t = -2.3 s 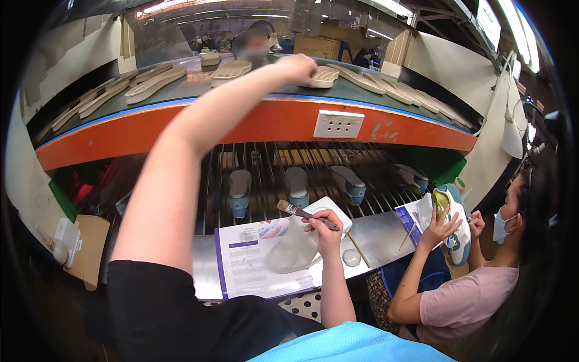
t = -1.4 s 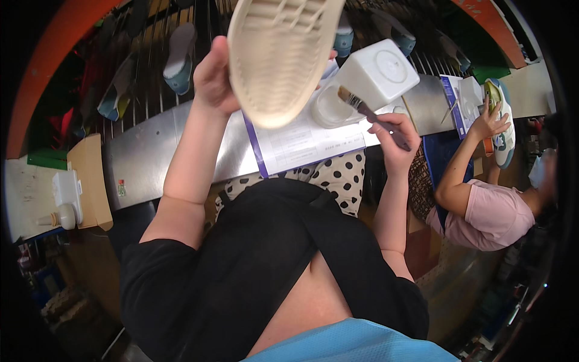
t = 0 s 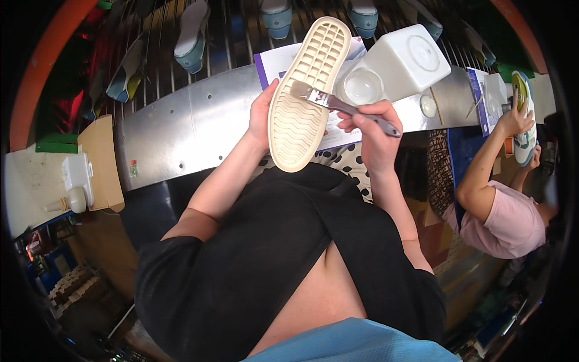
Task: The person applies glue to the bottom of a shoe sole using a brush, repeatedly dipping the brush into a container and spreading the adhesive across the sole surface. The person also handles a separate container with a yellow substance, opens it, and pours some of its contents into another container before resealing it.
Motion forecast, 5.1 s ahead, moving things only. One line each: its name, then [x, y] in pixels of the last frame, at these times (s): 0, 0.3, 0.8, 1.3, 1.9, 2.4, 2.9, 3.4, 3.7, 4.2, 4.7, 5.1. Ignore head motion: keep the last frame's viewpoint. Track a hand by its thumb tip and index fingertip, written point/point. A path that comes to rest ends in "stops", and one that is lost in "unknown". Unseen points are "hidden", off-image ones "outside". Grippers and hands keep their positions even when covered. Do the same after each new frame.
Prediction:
flat brush with dark handle: [342, 106] [364, 67] [325, 106] [378, 51] [300, 119] [295, 152] [414, 84] [392, 101] [392, 103] [354, 107] [386, 58] [394, 67]
cream rubber shoe sole: [308, 92] [315, 94] [307, 82] [309, 78] [305, 68] [279, 63] [268, 70] [272, 75] [297, 82] [311, 87] [321, 97] [319, 94]
left hand: [277, 80]/[315, 79] [279, 81]/[318, 80] [272, 67]/[316, 65] [276, 64]/[318, 61] [262, 56]/[313, 49] [239, 47]/[297, 43] [254, 70]/[277, 62] [239, 63]/[281, 56] [276, 70]/[308, 73] [280, 71]/[317, 78] [283, 78]/[326, 88] [286, 81]/[324, 91]
right hand: [357, 117]/[360, 111] [375, 77]/[378, 73] [329, 113]/[334, 109] [375, 69]/[375, 63] [312, 136]/[310, 131] [305, 160]/[303, 160] [422, 90]/[423, 87] [393, 108]/[395, 103] [409, 115]/[403, 112] [366, 114]/[368, 108] [390, 63]/[393, 59] [391, 62]/[395, 66]

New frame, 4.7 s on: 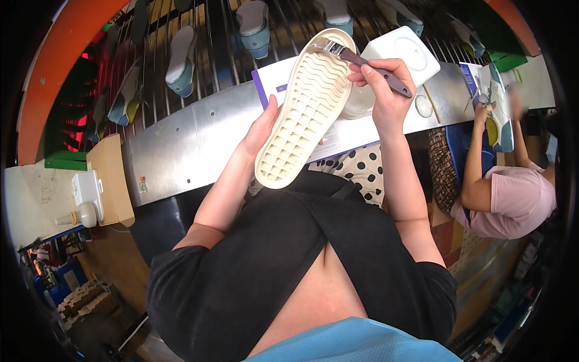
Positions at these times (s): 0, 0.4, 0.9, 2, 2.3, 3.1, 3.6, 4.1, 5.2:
flat brush with dark handle: [362, 63] [371, 71] [306, 133] [364, 60] [322, 78] [297, 134] [306, 148] [356, 60] [421, 58]
cream rubber shoe sole: [307, 109] [305, 106] [285, 84] [301, 109] [300, 107] [266, 81] [280, 83] [284, 87] hidden
left hand: [269, 94]/[312, 100] [272, 97]/[311, 102] [254, 73]/[293, 71] [272, 95]/[311, 99] [273, 93]/[311, 95] [233, 69]/[276, 60] [244, 59]/[289, 61] [252, 63]/[288, 67] unknown
right hand: [366, 68]/[370, 64] [367, 67]/[372, 70] [311, 141]/[317, 137] [363, 69]/[359, 65] [332, 89]/[329, 84] [309, 149]/[306, 147] [330, 153]/[320, 156] [375, 95]/[361, 74] [425, 53]/[414, 44]

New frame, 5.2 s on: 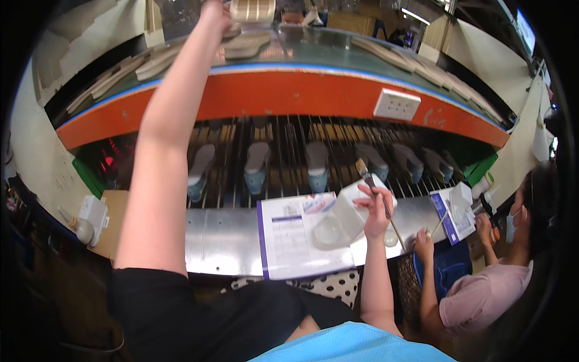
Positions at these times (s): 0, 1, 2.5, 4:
flat brush with dark handle: [378, 199] [363, 217] [344, 251] [336, 246]
left hand: outside [288, 257]/[289, 228] [290, 257]/[291, 228] [344, 202]/[365, 196]
right hand: [380, 195]/[374, 189] [356, 226]/[354, 219] [341, 260]/[335, 251] [332, 248]/[333, 242]

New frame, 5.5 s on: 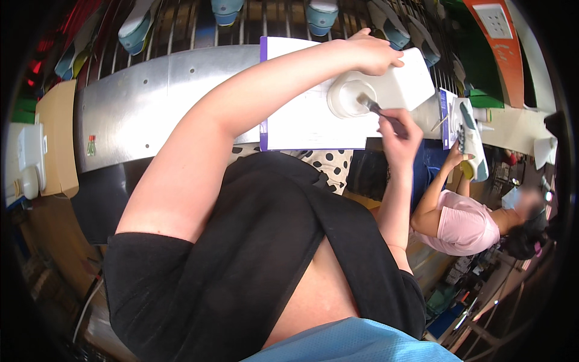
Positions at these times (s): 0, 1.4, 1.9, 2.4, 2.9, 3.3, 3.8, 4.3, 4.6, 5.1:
flat brush with dark handle: [380, 111] [366, 101] [376, 110] [373, 108] [372, 107] [371, 106] [371, 108] [375, 112] [377, 118] [374, 108]
right hand: [384, 119]/[383, 114] [361, 103]/[362, 99] [371, 114]/[374, 109] [368, 112]/[370, 109] [366, 109]/[369, 107] [365, 108]/[366, 108] [365, 110]/[366, 111] [369, 113]/[371, 112] [372, 118]/[374, 114] [367, 115]/[371, 111]

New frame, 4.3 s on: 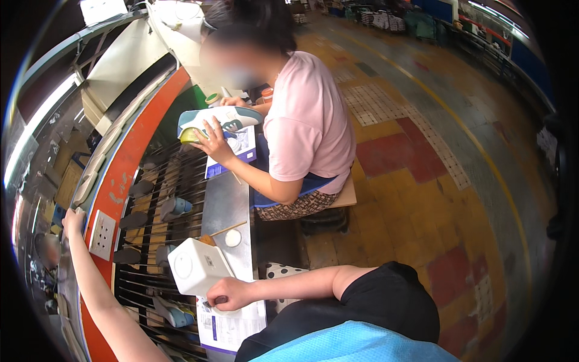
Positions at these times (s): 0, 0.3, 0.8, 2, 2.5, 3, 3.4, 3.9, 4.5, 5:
flat brush with dark handle: [217, 300] [222, 296] [214, 302] [227, 294] [229, 293] [236, 280] [222, 328] [194, 321] [215, 342] [179, 320]
cream rubber shoe sole: [80, 204] [72, 234] [78, 304] [216, 349] [227, 338] [225, 342] [220, 341] [218, 341] [212, 342] [207, 345]
left hand: [80, 215]/[73, 213] [71, 246]/[69, 246] [85, 354]/[74, 340] [212, 359]/[216, 339] [225, 349]/[229, 335] [216, 352]/[219, 332] [212, 351]/[213, 332] [211, 353]/[215, 332] [205, 353]/[206, 333] [202, 355]/[202, 334]
right hand: [219, 305]/[217, 305] [222, 301]/[219, 301] [221, 306]/[217, 304] [234, 293]/[228, 290] [232, 295]/[227, 294] [242, 271]/[242, 273] [223, 315]/[220, 317] [196, 316]/[192, 315] [219, 340]/[217, 341] [189, 324]/[184, 325]

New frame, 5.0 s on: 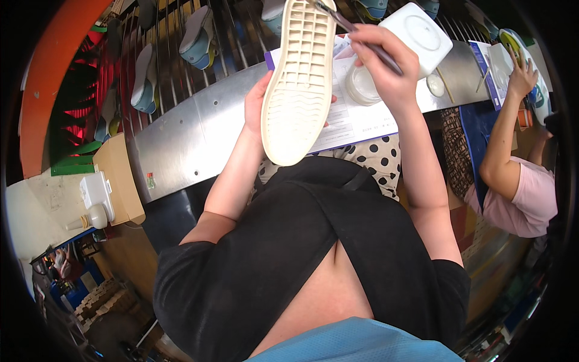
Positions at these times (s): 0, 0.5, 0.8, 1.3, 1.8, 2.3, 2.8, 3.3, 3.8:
flat brush with dark handle: [357, 34] [302, 107] [300, 105] [301, 141] [363, 84] [369, 41] [301, 66] [433, 66] [423, 85]
cream rubber shoe sole: [300, 74] [293, 70] [286, 68] [269, 68] [289, 61] [313, 64] [307, 61] [248, 82] [263, 66]
left hand: [271, 69]/[312, 60] [258, 67]/[299, 52] [247, 59]/[293, 42] [222, 48]/[284, 35] [263, 58]/[294, 53] [317, 111]/[309, 47] [322, 100]/[300, 42] [221, 75]/[260, 67] [244, 68]/[259, 70]
right hand: [354, 51]/[350, 42] [312, 123]/[305, 117] [306, 122]/[299, 116] [321, 149]/[312, 149] [410, 104]/[400, 93] [360, 96]/[367, 50] [303, 103]/[292, 77] [438, 93]/[432, 61] [427, 99]/[420, 79]

